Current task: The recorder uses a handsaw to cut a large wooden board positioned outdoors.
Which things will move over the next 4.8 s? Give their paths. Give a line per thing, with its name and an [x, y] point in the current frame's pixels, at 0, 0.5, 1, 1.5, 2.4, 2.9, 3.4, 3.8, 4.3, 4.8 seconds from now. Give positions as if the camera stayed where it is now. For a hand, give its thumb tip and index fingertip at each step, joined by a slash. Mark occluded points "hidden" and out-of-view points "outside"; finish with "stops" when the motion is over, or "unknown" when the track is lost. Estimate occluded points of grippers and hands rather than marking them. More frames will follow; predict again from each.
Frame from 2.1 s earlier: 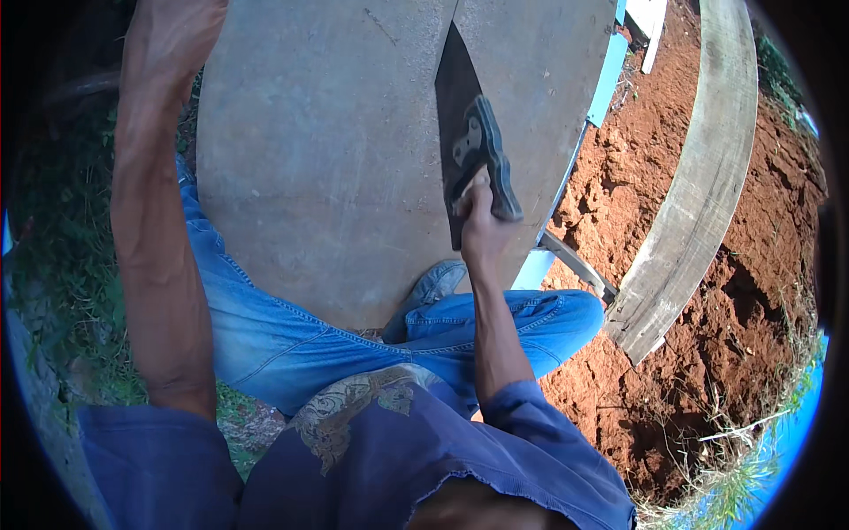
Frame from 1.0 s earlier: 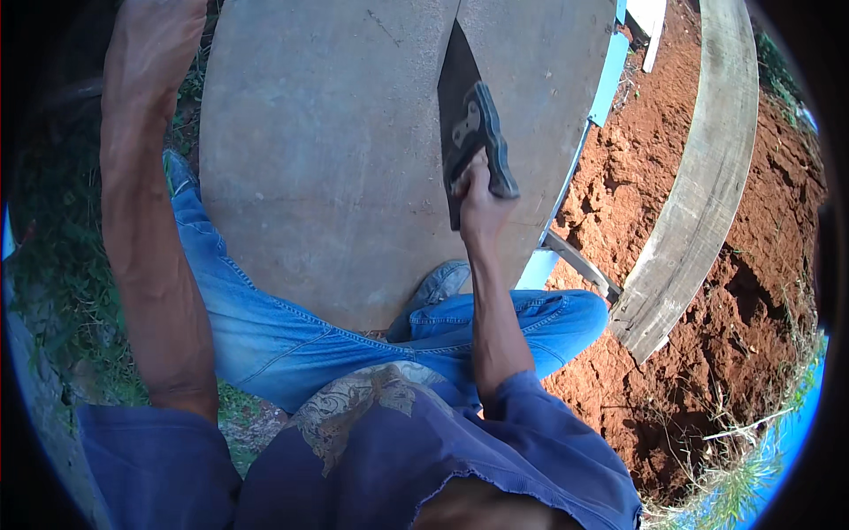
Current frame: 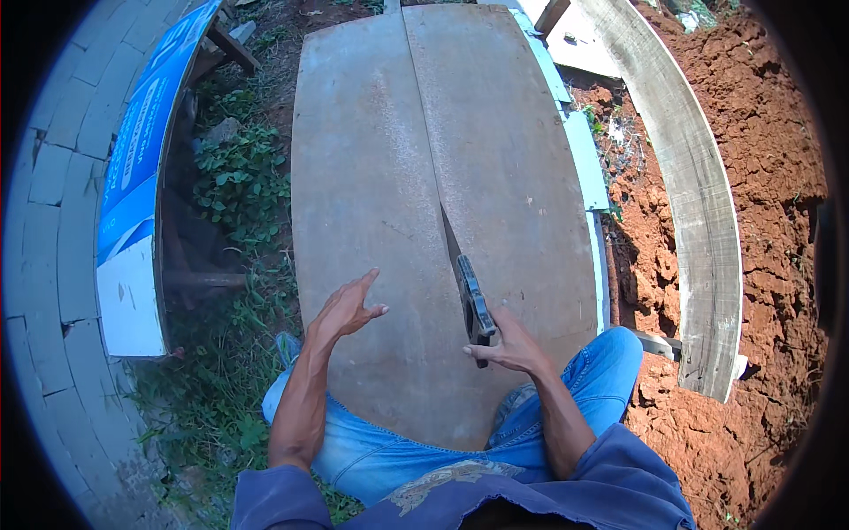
left hand: [385, 310]/[373, 269] [292, 364]/[259, 344] [280, 369]/[260, 365] [272, 444]/[256, 447] [490, 452]/[484, 451] [369, 369]/[354, 366] [270, 446]/[258, 449] [374, 345]/[353, 335] [392, 383]/[374, 376] [416, 431]/[393, 427]
right hand: [470, 345]/[479, 312] [719, 219]/[718, 222] [706, 218]/[707, 219] [706, 198]/[710, 211] [701, 162]/[708, 157] [763, 241]/[763, 245] [700, 217]/[703, 220] [707, 232]/[712, 233] [702, 231]/[706, 228] [700, 195]/[705, 204]

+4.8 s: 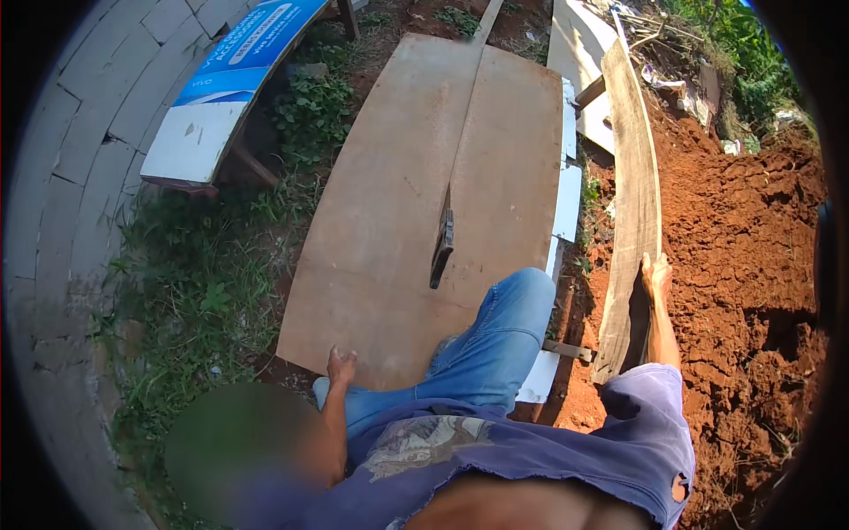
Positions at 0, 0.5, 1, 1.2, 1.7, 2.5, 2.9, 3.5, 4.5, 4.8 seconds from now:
handsaw with dark handle: [443, 238] [443, 238] [443, 238] [443, 238] [442, 232] [441, 257] [429, 308] [432, 275] [432, 259] [428, 289]
left hand: [354, 357]/[335, 349] [342, 372]/[315, 372] [296, 306]/[263, 294] [303, 318]/[283, 304] [297, 320]/[279, 307] [311, 327]/[285, 308] [323, 330]/[290, 293] [316, 330]/[281, 292] [316, 330]/[283, 291] [317, 337]/[286, 297]
right hand: [649, 252]/[653, 263] [665, 259]/[668, 264] [464, 315]/[483, 292] [440, 263]/[469, 251] [435, 258]/[446, 255] [450, 274]/[461, 269] [446, 358]/[459, 346] [446, 299]/[455, 290] [450, 284]/[455, 278] [445, 336]/[456, 328]

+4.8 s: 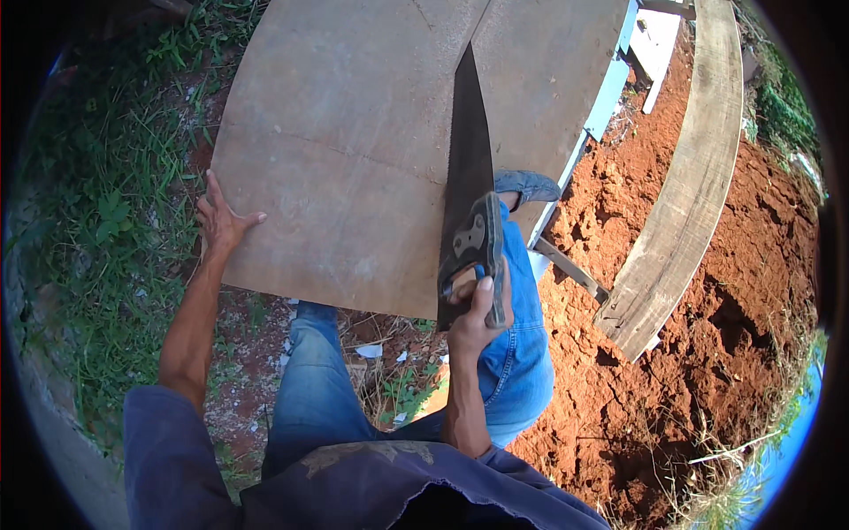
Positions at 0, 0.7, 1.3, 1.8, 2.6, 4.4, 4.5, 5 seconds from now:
handsaw with dark handle: [472, 199] [466, 152] [501, 87] [495, 85] [467, 209] [468, 160] [470, 218] [466, 216]
right hand: [488, 278]/[494, 255] [506, 198]/[508, 180] [525, 94]/[508, 109] [522, 89]/[503, 110] [506, 291]/[504, 261] [500, 188]/[489, 180] [513, 283]/[507, 255] [507, 288]/[507, 261]

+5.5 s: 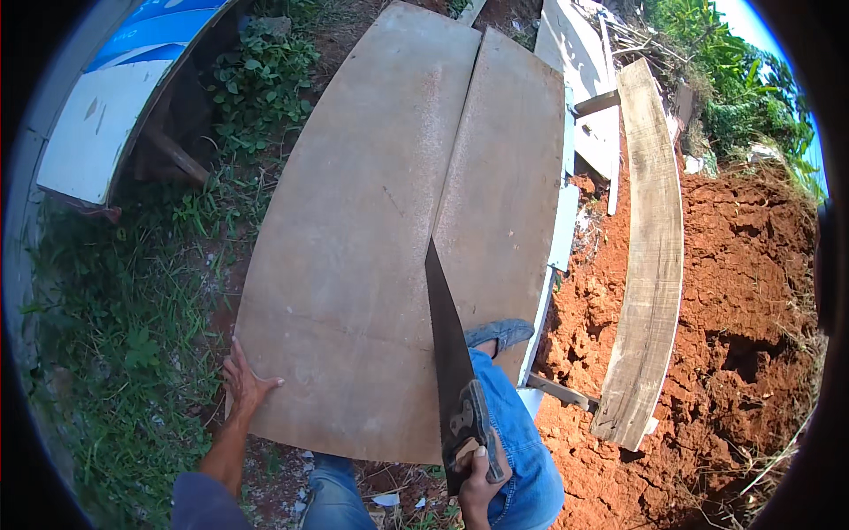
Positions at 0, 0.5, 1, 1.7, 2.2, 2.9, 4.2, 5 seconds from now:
handsaw with dark handle: [455, 371] [462, 372] [459, 369] [453, 275] [451, 286] [456, 277] [447, 367] [460, 278]
right hand: [478, 432]/[481, 410] [493, 422]/[489, 402] [487, 417]/[486, 397] [478, 297]/[467, 305] [475, 315]/[469, 314] [472, 300]/[463, 309] [480, 410]/[477, 395] [473, 314]/[466, 321]

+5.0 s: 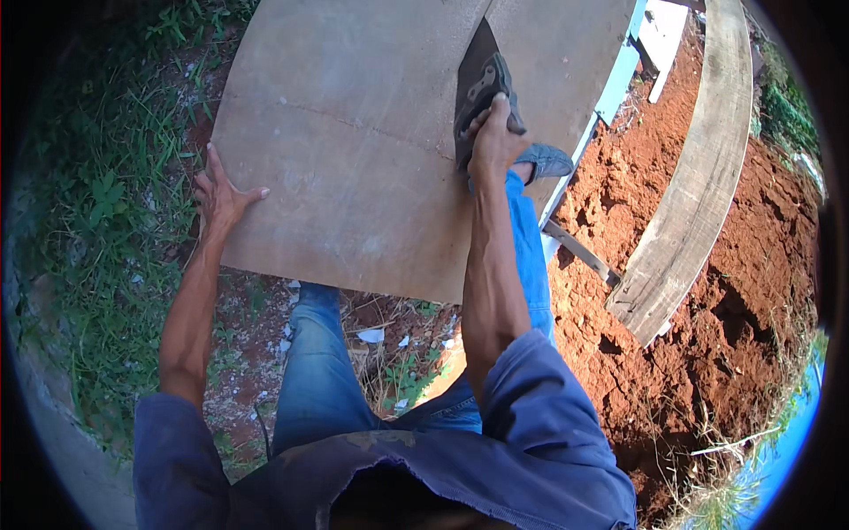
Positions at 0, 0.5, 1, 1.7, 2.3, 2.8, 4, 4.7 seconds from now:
handsaw with dark handle: [483, 86] [471, 69] [462, 156] [458, 151] [461, 154] [454, 226] [463, 95] [462, 77]
left hand: [258, 207]/[207, 157] [250, 202]/[199, 155] [230, 205]/[169, 190] [246, 223]/[259, 224] [240, 227]/[249, 230] [244, 234]/[251, 238] [260, 244]/[248, 254] [455, 156]/[450, 92]
right hand: [494, 130]/[482, 138] [480, 121]/[469, 127] [446, 220]/[468, 201] [433, 209]/[456, 189] [445, 213]/[467, 199] [468, 281]/[478, 255] [483, 118]/[485, 108] [477, 97]/[487, 92]

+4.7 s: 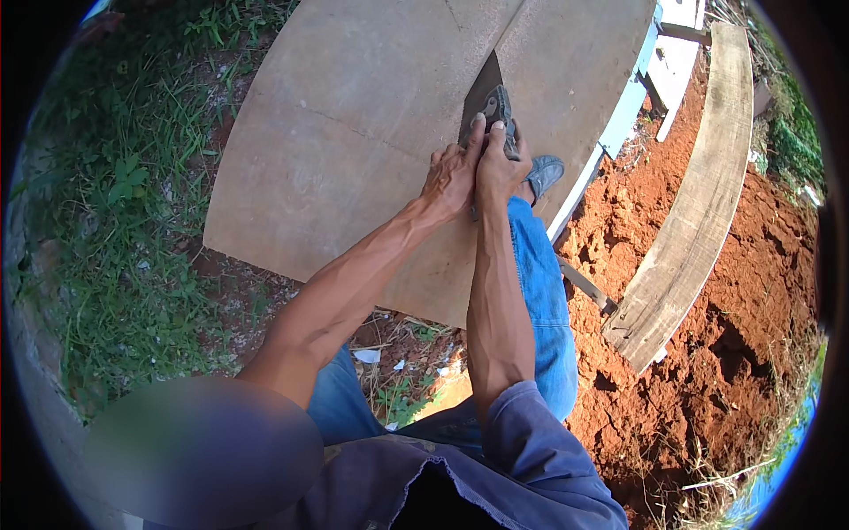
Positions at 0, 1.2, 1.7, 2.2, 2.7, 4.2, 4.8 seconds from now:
handsaw with dark handle: [488, 106] [490, 113] [496, 115] [499, 139] [488, 108] [479, 96] [483, 105]
left hand: [476, 180]/[475, 119] [493, 183]/[479, 130] [505, 198]/[489, 144] [501, 219]/[488, 168] [493, 168]/[476, 123] [491, 162]/[472, 115] [489, 173]/[467, 131]
right hand: [500, 125]/[510, 122] [506, 136]/[505, 130] [510, 157]/[512, 150] [511, 179]/[517, 164] [503, 125]/[500, 117] [495, 125]/[494, 122] [494, 131]/[493, 127]

